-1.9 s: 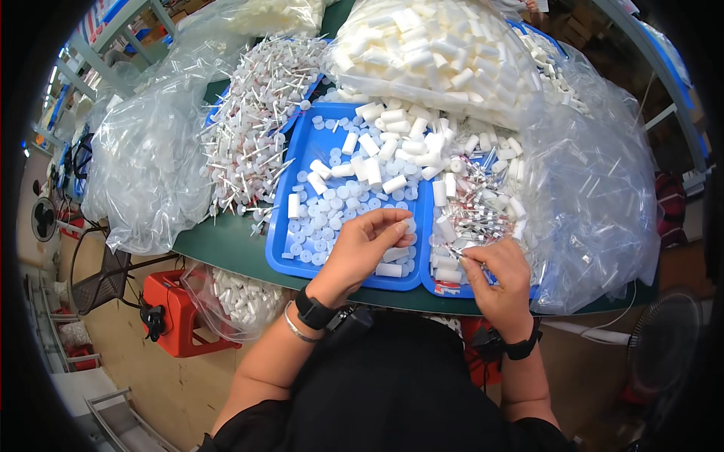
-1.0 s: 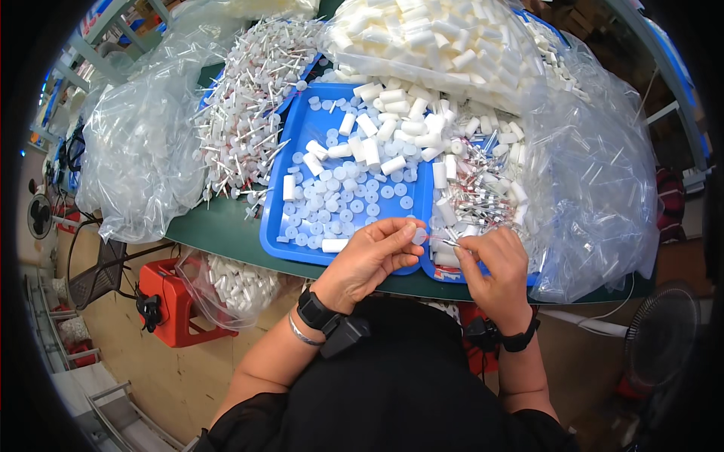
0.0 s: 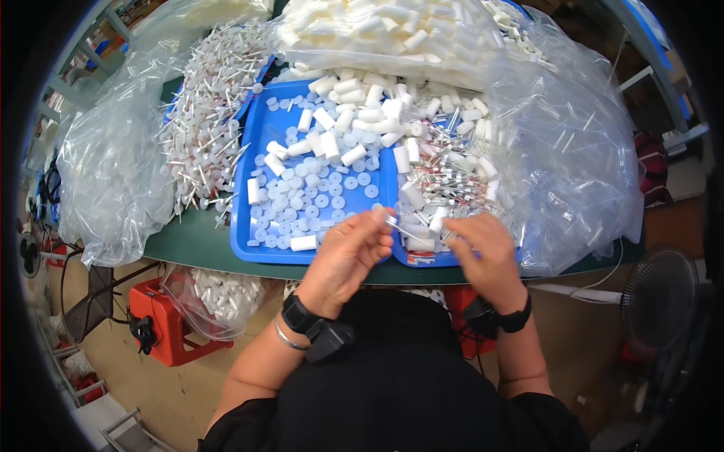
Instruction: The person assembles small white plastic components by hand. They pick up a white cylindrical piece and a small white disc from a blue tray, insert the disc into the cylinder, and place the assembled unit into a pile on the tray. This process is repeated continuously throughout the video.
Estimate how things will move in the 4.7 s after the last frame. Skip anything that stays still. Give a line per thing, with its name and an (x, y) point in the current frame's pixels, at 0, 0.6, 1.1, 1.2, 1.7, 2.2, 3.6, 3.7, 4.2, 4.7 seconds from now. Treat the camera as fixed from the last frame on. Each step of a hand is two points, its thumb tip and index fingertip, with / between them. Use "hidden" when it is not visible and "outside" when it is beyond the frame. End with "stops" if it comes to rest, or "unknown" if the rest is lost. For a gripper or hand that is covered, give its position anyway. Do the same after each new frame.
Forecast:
small translucent white disc: (379, 212) (378, 218) (381, 217) (389, 216) (390, 217) (409, 232) hidden hidden hidden hidden
thin white pin with wire leads: (398, 227) (392, 228) (398, 224) (405, 223) (407, 223) (419, 236) hidden hidden hidden hidden
left hand: (375, 213)/(390, 216) (365, 209)/(383, 215) (371, 210)/(388, 211) (379, 211)/(394, 210) (382, 210)/(395, 210) (402, 234)/(413, 219) (333, 191)/(339, 185) (337, 193)/(343, 186) (366, 223)/(367, 204) (348, 208)/(358, 193)
right hand: (451, 239)/(451, 226) (473, 238)/(469, 232) (458, 232)/(460, 230) (452, 238)/(455, 233) (447, 239)/(449, 235) (430, 238)/(422, 252) (488, 227)/(488, 202) (496, 212)/(501, 183) (466, 181)/(465, 170) (463, 206)/(463, 197)

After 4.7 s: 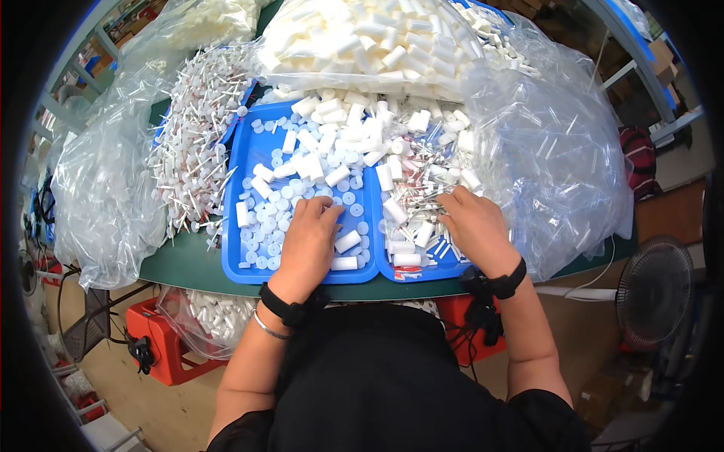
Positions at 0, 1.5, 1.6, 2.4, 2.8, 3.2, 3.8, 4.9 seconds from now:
small translucent white disc: hidden (382, 254) (384, 253) (391, 252) (395, 251) (395, 253) (379, 241) (379, 234)
thin white pin with wire leads: hidden (429, 241) (432, 242) (411, 259) (402, 255) (400, 256) (394, 252) (395, 241)
left hand: (335, 227)/(344, 212) (369, 242)/(390, 244) (371, 244)/(390, 244) (376, 246)/(392, 239) (383, 252)/(399, 247) (384, 250)/(398, 247) (367, 238)/(382, 235) (370, 233)/(385, 224)
right hand: (449, 219)/(448, 210) (431, 241)/(429, 232) (432, 244)/(430, 235) (409, 260)/(411, 252) (405, 265)/(405, 264) (409, 264)/(410, 258) (459, 250)/(467, 248) (433, 255)/(438, 251)

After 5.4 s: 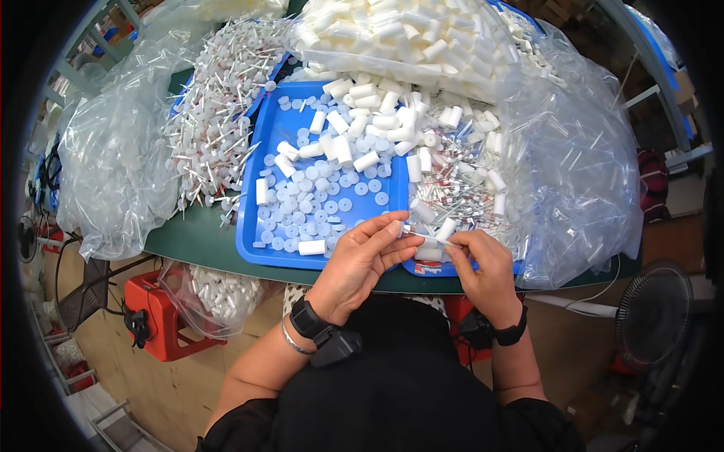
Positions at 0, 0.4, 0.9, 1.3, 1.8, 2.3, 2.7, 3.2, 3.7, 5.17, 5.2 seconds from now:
small translucent white disc: hidden hidden hidden hidden hidden hidden (405, 233) (412, 241) (421, 246) (404, 233) (403, 233)
thin white pin with wire leads: hidden hidden hidden hidden hidden hidden (475, 234) (457, 238) (442, 241) (418, 241) (418, 240)
left hand: (393, 223)/(407, 217) (389, 222)/(402, 218) (403, 234)/(415, 224) (382, 222)/(393, 212) (335, 200)/(333, 183) (353, 214)/(357, 206) (394, 226)/(405, 226) (400, 234)/(415, 233) (410, 242)/(421, 236) (392, 228)/(406, 227) (392, 229)/(406, 227)
right hand: (452, 250)/(458, 244) (453, 246)/(458, 240) (438, 249)/(442, 245) (429, 246)/(425, 240) (487, 210)/(484, 197) (487, 209)/(486, 203) (468, 238)/(466, 227) (450, 244)/(446, 232) (438, 245)/(436, 238) (480, 250)/(485, 251) (480, 250)/(485, 251)

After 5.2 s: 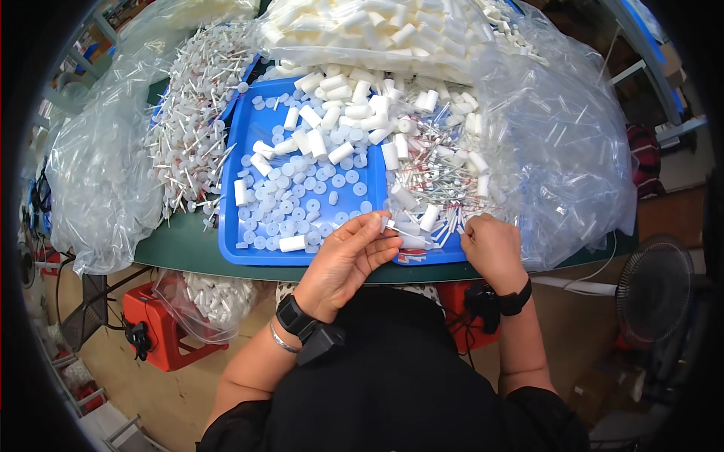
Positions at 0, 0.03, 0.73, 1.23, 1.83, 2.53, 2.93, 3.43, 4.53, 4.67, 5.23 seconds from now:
small translucent white disc: (384, 223) (383, 222) (391, 220) (387, 222) (397, 237) hidden hidden hidden hidden hidden hidden
thin white pin with wire leads: hidden hidden hidden hidden hidden hidden (464, 206) (449, 219) hidden hidden (397, 203)
left hand: (371, 219)/(386, 217) (371, 219)/(386, 216) (381, 217)/(395, 211) (379, 220)/(391, 214) (388, 230)/(397, 222) (332, 211)/(333, 192) (343, 212)/(346, 199) (330, 199)/(331, 182) (370, 312)/(387, 288) (358, 314)/(369, 305) (344, 256)/(345, 248)
right hand: (467, 235)/(473, 236) (467, 234)/(473, 236) (450, 239)/(452, 232) (441, 240)/(444, 234) (409, 250)/(409, 234) (461, 201)/(461, 191) (458, 207)/(454, 199) (444, 221)/(444, 214) (412, 216)/(406, 210) (416, 210)/(409, 205) (412, 206)/(404, 199)

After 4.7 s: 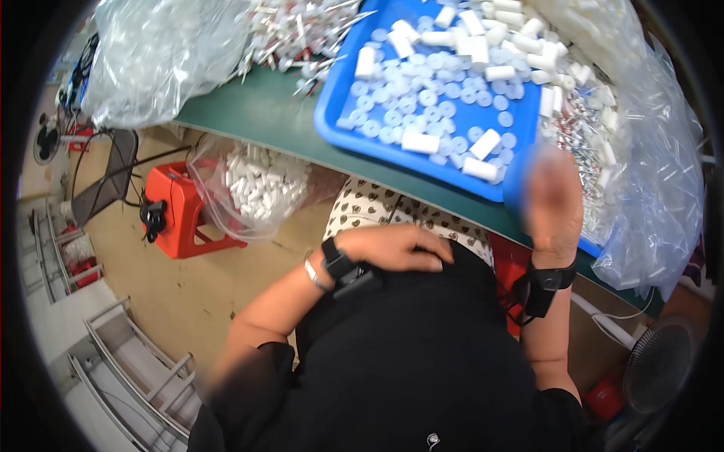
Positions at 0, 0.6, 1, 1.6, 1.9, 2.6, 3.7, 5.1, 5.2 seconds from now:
small translucent white disc: hidden hidden (450, 264) (515, 168) (519, 175) (524, 184) (514, 157) (534, 189) (535, 189)
thin white pin with wire leads: hidden (550, 151) (569, 188) (569, 197) (561, 203) (531, 190) (529, 172) (539, 197) (540, 197)
left hand: (436, 256)/(449, 249) (425, 186)/(428, 179) (449, 270)/(462, 255) (509, 164)/(520, 152) (514, 172)/(520, 161) (519, 185)/(527, 182) (513, 153)/(518, 151) (528, 190)/(533, 175) (528, 191)/(533, 177)
right hand: (565, 167)/(561, 159) (564, 161)/(559, 150) (568, 193)/(568, 182) (562, 194)/(565, 187) (548, 201)/(554, 192) (532, 200)/(529, 193) (567, 212)/(575, 210) (549, 196)/(537, 190) (551, 195)/(537, 189)

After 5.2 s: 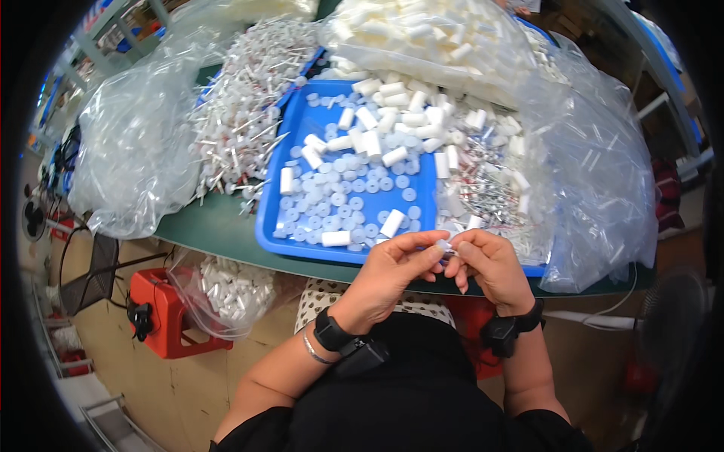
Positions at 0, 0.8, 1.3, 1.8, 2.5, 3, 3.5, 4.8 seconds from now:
small translucent white disc: hidden hidden hidden (425, 226) (439, 235) (433, 232) (443, 239) (426, 233)
thin white pin with wire leads: hidden hidden hidden (500, 196) (487, 223) (480, 234) (453, 240) (442, 240)
left hand: (434, 250)/(441, 235) (379, 220)/(386, 204) (388, 212)/(390, 196) (418, 224)/(430, 220) (424, 225)/(446, 231) (417, 223)/(441, 228) (431, 234)/(443, 231) (419, 230)/(433, 225)
right hand: (460, 245)/(448, 244) (487, 224)/(489, 221) (509, 209)/(508, 206) (498, 201)/(502, 189) (484, 229)/(485, 218) (480, 239)/(481, 230) (469, 251)/(467, 242) (502, 248)/(505, 249)

